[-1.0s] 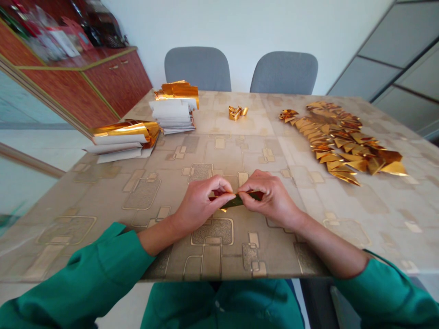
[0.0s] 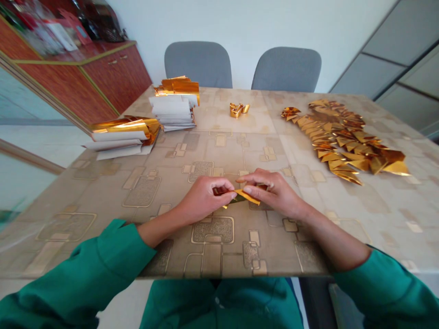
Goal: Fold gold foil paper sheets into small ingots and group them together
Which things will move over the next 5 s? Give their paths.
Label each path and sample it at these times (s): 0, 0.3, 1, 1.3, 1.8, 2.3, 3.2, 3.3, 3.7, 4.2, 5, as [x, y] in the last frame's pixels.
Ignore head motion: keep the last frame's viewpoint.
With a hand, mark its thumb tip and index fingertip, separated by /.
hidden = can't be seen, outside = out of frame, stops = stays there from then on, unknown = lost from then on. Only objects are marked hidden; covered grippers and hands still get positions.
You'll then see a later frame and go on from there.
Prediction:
gold foil paper sheet: [241, 196] [236, 190] [237, 191] [239, 194] [233, 178] [229, 189] [230, 182] [230, 183] [230, 182] [231, 186] [227, 183]
left hand: [236, 195]/[235, 200] [230, 191]/[231, 193] [227, 190]/[224, 194] [227, 188]/[228, 193] [229, 179]/[232, 186] [230, 184]/[229, 182] [234, 190]/[232, 184] [235, 190]/[232, 184] [236, 191]/[233, 184] [237, 192]/[236, 187] [232, 186]/[231, 183]
right hand: [244, 191]/[239, 187] [245, 194]/[245, 189] [248, 191]/[249, 192] [253, 195]/[248, 197] [255, 188]/[250, 191] [241, 198]/[234, 195] [238, 191]/[245, 194] [238, 191]/[244, 194] [239, 188]/[249, 192] [236, 194]/[240, 199] [238, 192]/[243, 191]

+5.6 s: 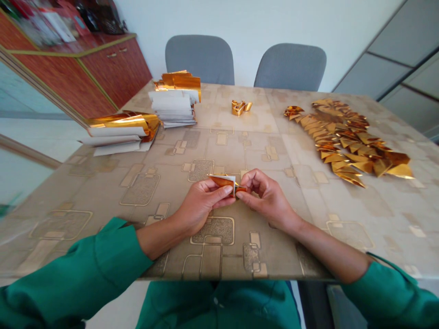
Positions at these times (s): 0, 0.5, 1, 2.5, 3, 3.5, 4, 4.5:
left hand: [234, 188]/[233, 185] [231, 183]/[229, 180] [232, 186]/[231, 181] [231, 181]/[228, 180] [230, 182]/[229, 178] [230, 180]/[228, 177] [225, 176]/[222, 172] [231, 184]/[229, 180]
right hand: [237, 193]/[245, 189] [239, 191]/[244, 187] [241, 192]/[243, 193] [237, 193]/[242, 190] [242, 190]/[243, 186] [243, 193]/[239, 187] [247, 196]/[240, 189] [244, 197]/[237, 195]

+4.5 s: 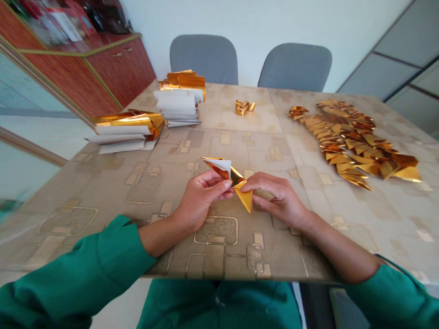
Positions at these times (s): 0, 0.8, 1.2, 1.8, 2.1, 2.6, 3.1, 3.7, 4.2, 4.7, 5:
left hand: [236, 183]/[233, 180] [241, 190]/[240, 187] [242, 192]/[243, 187] [239, 186]/[239, 183] [241, 190]/[242, 188] [240, 187]/[237, 185] [240, 188]/[236, 185] [238, 186]/[236, 185] [241, 190]/[239, 188] stops
right hand: [249, 197]/[241, 195] [242, 192]/[245, 197] [244, 191]/[247, 197] [245, 190]/[246, 197] [246, 188]/[247, 196] [241, 191]/[250, 184] [242, 191]/[249, 177] [244, 187]/[249, 191] [240, 193]/[247, 194] [239, 196]/[246, 196] [241, 195]/[249, 200]

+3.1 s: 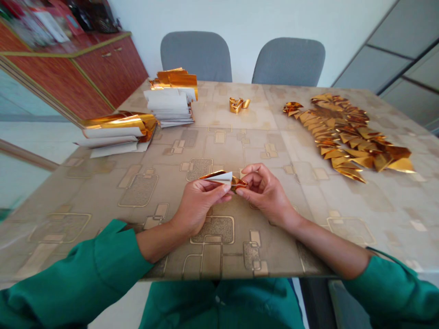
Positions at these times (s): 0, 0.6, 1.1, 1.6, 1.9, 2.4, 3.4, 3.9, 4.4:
right hand: [236, 190]/[244, 175] [239, 186]/[244, 190] [235, 192]/[242, 193] [234, 195]/[241, 195] [235, 194]/[244, 199] [236, 194]/[247, 199] [237, 195]/[249, 198] [237, 196]/[241, 196] [241, 188]/[244, 178]

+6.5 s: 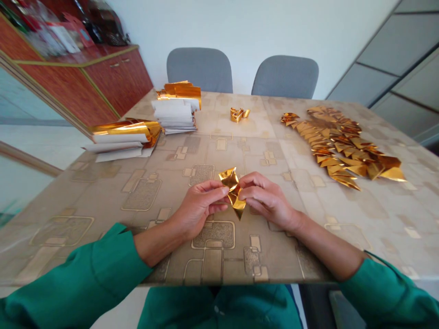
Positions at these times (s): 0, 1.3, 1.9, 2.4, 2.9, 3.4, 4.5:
left hand: [232, 190]/[226, 189] [234, 194]/[226, 194] [241, 201]/[231, 202] [237, 193]/[236, 197] [239, 196]/[239, 199] [236, 193]/[235, 197] [235, 192]/[232, 193]
right hand: [241, 199]/[237, 201] [246, 200]/[242, 199] [238, 198]/[245, 201] [242, 195]/[240, 193] [241, 192]/[245, 197] [241, 195]/[245, 190] [239, 196]/[246, 199]

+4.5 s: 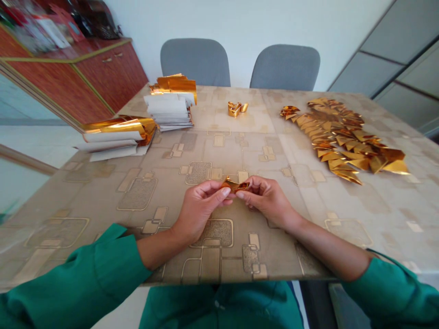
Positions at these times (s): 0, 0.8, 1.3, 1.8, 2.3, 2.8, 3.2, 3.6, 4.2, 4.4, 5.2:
right hand: [236, 193]/[244, 196] [238, 192]/[245, 190] [236, 191]/[243, 190] [235, 193]/[246, 186] [236, 193]/[244, 193] [239, 195]/[242, 195] [237, 196]/[241, 199] [236, 195]/[243, 198] [236, 197]/[242, 188] [238, 192]/[245, 189] [245, 181]/[243, 195]

